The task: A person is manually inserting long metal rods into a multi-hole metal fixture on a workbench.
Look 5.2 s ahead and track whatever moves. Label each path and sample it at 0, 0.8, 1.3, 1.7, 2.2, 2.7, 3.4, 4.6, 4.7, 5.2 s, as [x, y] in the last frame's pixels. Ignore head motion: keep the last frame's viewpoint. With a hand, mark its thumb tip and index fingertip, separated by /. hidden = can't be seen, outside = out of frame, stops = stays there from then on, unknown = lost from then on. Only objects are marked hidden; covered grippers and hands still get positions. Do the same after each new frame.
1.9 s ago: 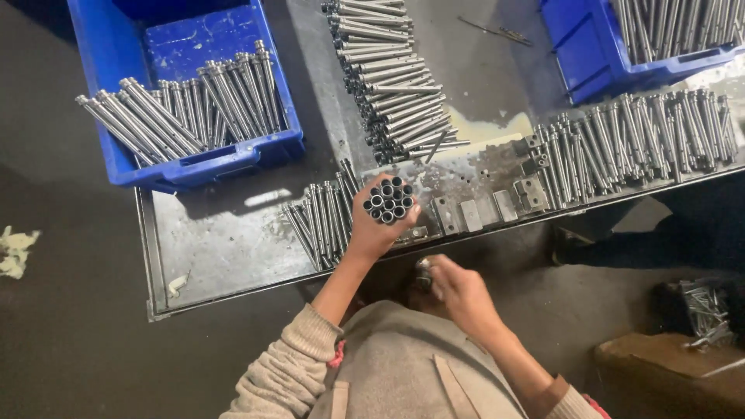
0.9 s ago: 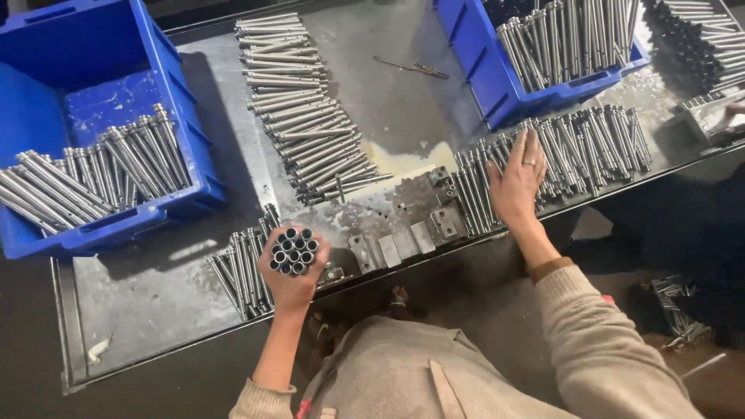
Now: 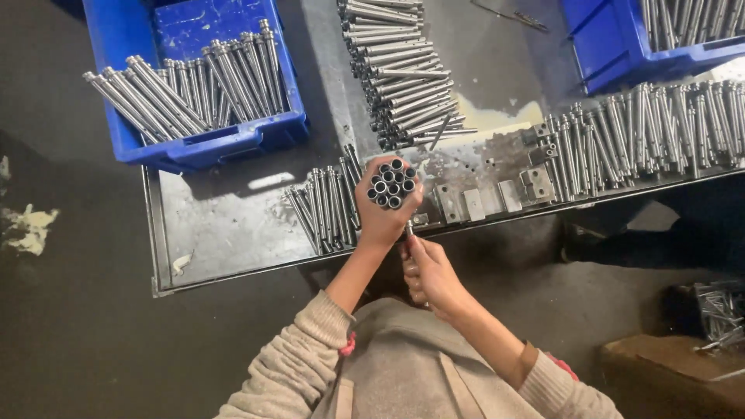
bundle of steel tubes: [391, 184] [391, 181] [383, 180] [401, 183] [386, 189] [399, 187] [379, 186] stops
steel tube: [417, 263] [418, 266] [403, 272] [499, 209] [651, 129] hidden hidden hidden hidden hidden
steel tube: hidden hidden hidden hidden hidden [419, 183] [414, 256] [402, 253] [419, 255] [488, 198]
left hand: [423, 184]/[408, 166] [423, 181]/[407, 164] [413, 177]/[404, 170] [430, 184]/[418, 167] [421, 182]/[411, 177] [436, 189]/[422, 172] [415, 178]/[399, 173] [409, 170]/[396, 172] stops
right hand: [412, 235]/[400, 256] [414, 239]/[406, 261] [408, 271]/[396, 283] [469, 220]/[473, 218] [619, 117]/[658, 91] [426, 182]/[411, 178] [414, 247]/[400, 262] [404, 253]/[406, 286] [427, 258]/[412, 253] [459, 205]/[466, 205]

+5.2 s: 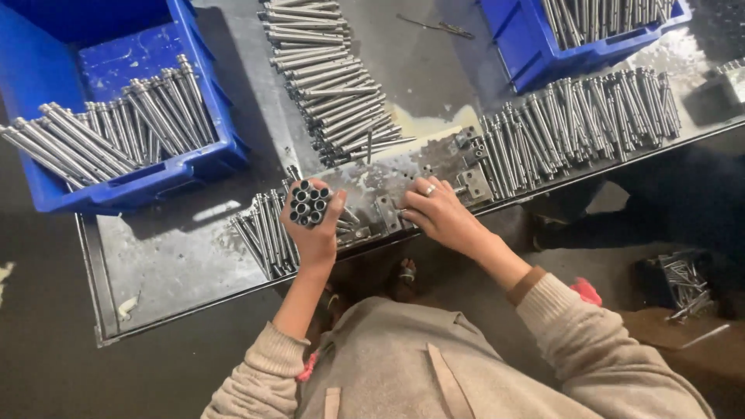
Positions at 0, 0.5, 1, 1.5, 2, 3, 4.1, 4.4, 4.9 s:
bundle of steel tubes: [310, 203] [329, 209] [316, 214] [314, 208] [311, 203] [320, 210] stops
steel tube: [428, 203] [564, 123] hidden hidden hidden hidden hidden hidden hidden
steel tube: hidden hidden [391, 195] [371, 282] [384, 273] [434, 220] stops
left hand: [345, 187]/[330, 191] [365, 200]/[345, 196] [351, 201]/[338, 196] [343, 197]/[335, 192] [340, 195]/[335, 191] [352, 200]/[346, 202] stops
right hand: [401, 213]/[410, 212] [526, 122]/[570, 85] [388, 200]/[383, 214] [358, 250]/[354, 275] [371, 248]/[365, 271] [407, 232]/[413, 230] stops

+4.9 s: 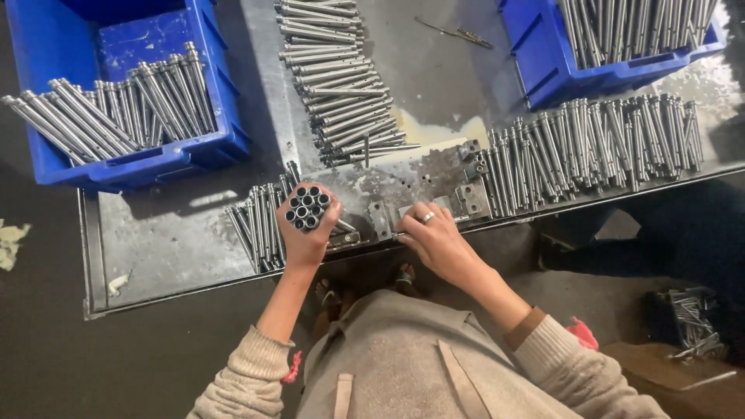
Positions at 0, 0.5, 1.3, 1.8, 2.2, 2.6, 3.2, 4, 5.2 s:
bundle of steel tubes: [307, 207] [305, 207] [310, 219] [299, 213] [301, 206] [305, 214] [322, 211] [317, 217] [306, 209]
steel tube: [430, 227] [426, 225] [382, 169] stops
steel tube: hidden hidden [356, 205] [349, 281] [352, 287] [347, 281] [434, 228] hidden hidden
left hand: [341, 200]/[334, 203] [338, 199]/[333, 201] [347, 210]/[330, 206] [332, 208]/[312, 187] [330, 201]/[319, 193] [337, 210]/[327, 204] [355, 205]/[342, 194] [351, 210]/[340, 201] [328, 200]/[322, 199]
right hand: [397, 239]/[403, 234] [398, 236]/[403, 232] [357, 215]/[345, 207] [348, 256]/[334, 275] [348, 258]/[337, 278] [349, 264]/[335, 283] [405, 239]/[410, 236] [476, 151]/[476, 136] [340, 281]/[349, 304]

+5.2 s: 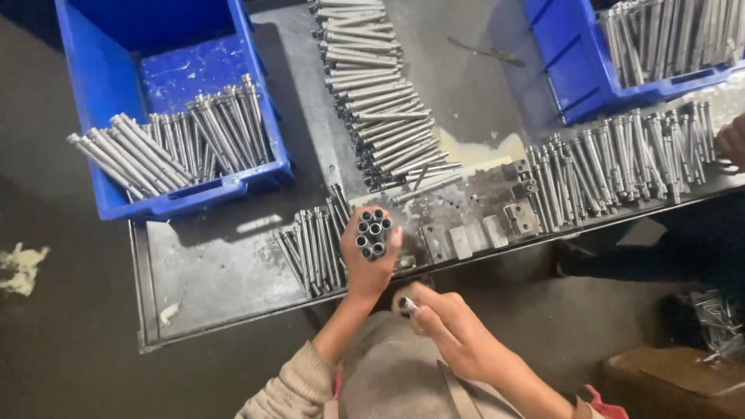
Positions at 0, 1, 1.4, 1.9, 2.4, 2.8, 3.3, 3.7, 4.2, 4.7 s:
bundle of steel tubes: [372, 233] [384, 243] [369, 238] [367, 231] [370, 231] [367, 230] [378, 239] [354, 238] [356, 243] [369, 234]
steel tube: [411, 308] [640, 153] hidden hidden hidden hidden hidden hidden hidden hidden
steel tube: hidden hidden [443, 218] [408, 309] [480, 244] [515, 242] hidden hidden hidden hidden
steel tube: hidden hidden hidden hidden hidden hidden hidden [411, 279] [407, 308] [406, 306]
left hand: [395, 224]/[388, 222] [417, 224]/[411, 224] [397, 220]/[394, 219] [393, 219]/[394, 214] [393, 217]/[394, 210] [392, 215]/[393, 212] [407, 228]/[402, 205] [379, 222]/[379, 228] [387, 234]/[382, 230] [395, 225]/[393, 225]
right hand: [419, 306]/[421, 328] [597, 139]/[651, 107] [435, 221]/[430, 231] [401, 273]/[397, 297] [456, 254]/[457, 249] [490, 249]/[498, 251] [538, 156]/[525, 156] [411, 276]/[405, 298] [401, 281]/[400, 308] [411, 309]/[400, 303]

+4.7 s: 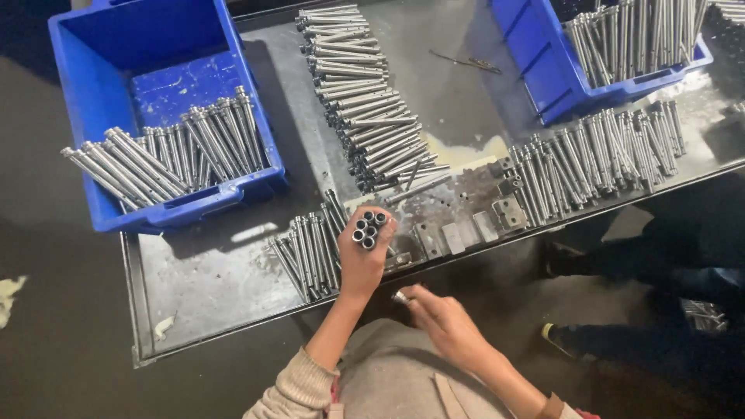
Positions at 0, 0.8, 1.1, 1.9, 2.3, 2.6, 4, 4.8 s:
bundle of steel tubes: [368, 229] [365, 235] [387, 238] [361, 235] [375, 231] [369, 233] [368, 237] [360, 237]
steel tube: [406, 301] [565, 182] hidden hidden hidden hidden hidden hidden
steel tube: hidden hidden hidden [396, 304] [475, 233] [474, 233] hidden hidden
left hand: [393, 219]/[391, 220] [390, 219]/[393, 220] [417, 228]/[409, 207] [389, 217]/[390, 222] [402, 217]/[398, 214] [395, 217]/[396, 223] [391, 223]/[389, 198] [382, 223]/[376, 197]
right hand: [412, 303]/[400, 300] [536, 179]/[561, 148] [425, 239]/[420, 216] [393, 288]/[393, 316] [459, 241]/[452, 232] [445, 246]/[451, 244] [400, 277]/[393, 299] [398, 300]/[412, 324]

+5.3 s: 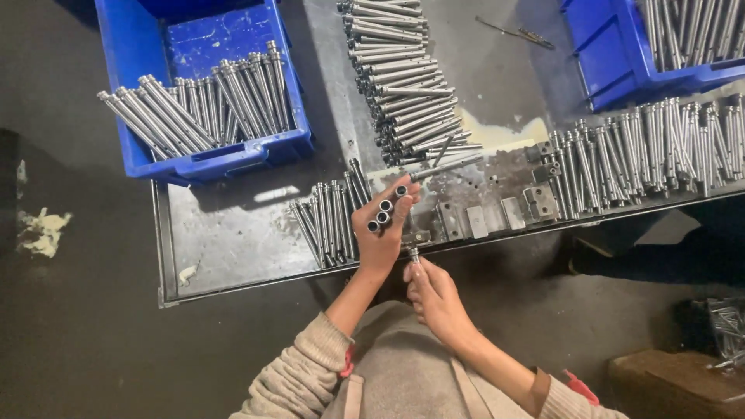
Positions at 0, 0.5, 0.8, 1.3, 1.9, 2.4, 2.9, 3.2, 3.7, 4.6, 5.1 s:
steel tube: [418, 275] [420, 286] [422, 276] [390, 45] hidden hidden hidden hidden hidden hidden hidden
steel tube: hidden hidden hidden hidden [472, 194] [421, 289] [421, 278] [435, 46] hidden hidden hidden
steel tube: hidden hidden hidden hidden hidden hidden hidden hidden hidden [419, 273] [394, 304]
left hand: [410, 200]/[408, 177] [414, 199]/[412, 177] [411, 202]/[412, 184] [416, 196]/[415, 179] [414, 195]/[425, 191] [401, 203]/[405, 170] [392, 206]/[403, 172] [400, 203]/[428, 194] [418, 204]/[418, 166] [410, 201]/[419, 225] [399, 198]/[414, 192]
right hand: [414, 261]/[409, 286] [414, 257]/[405, 273] [421, 266]/[433, 298] [378, 70]/[365, 55] [469, 197]/[459, 222] [414, 255]/[416, 282] [421, 280]/[437, 296] [424, 52]/[415, 36] [414, 224]/[407, 209] [415, 264]/[416, 290] [401, 303]/[401, 317]

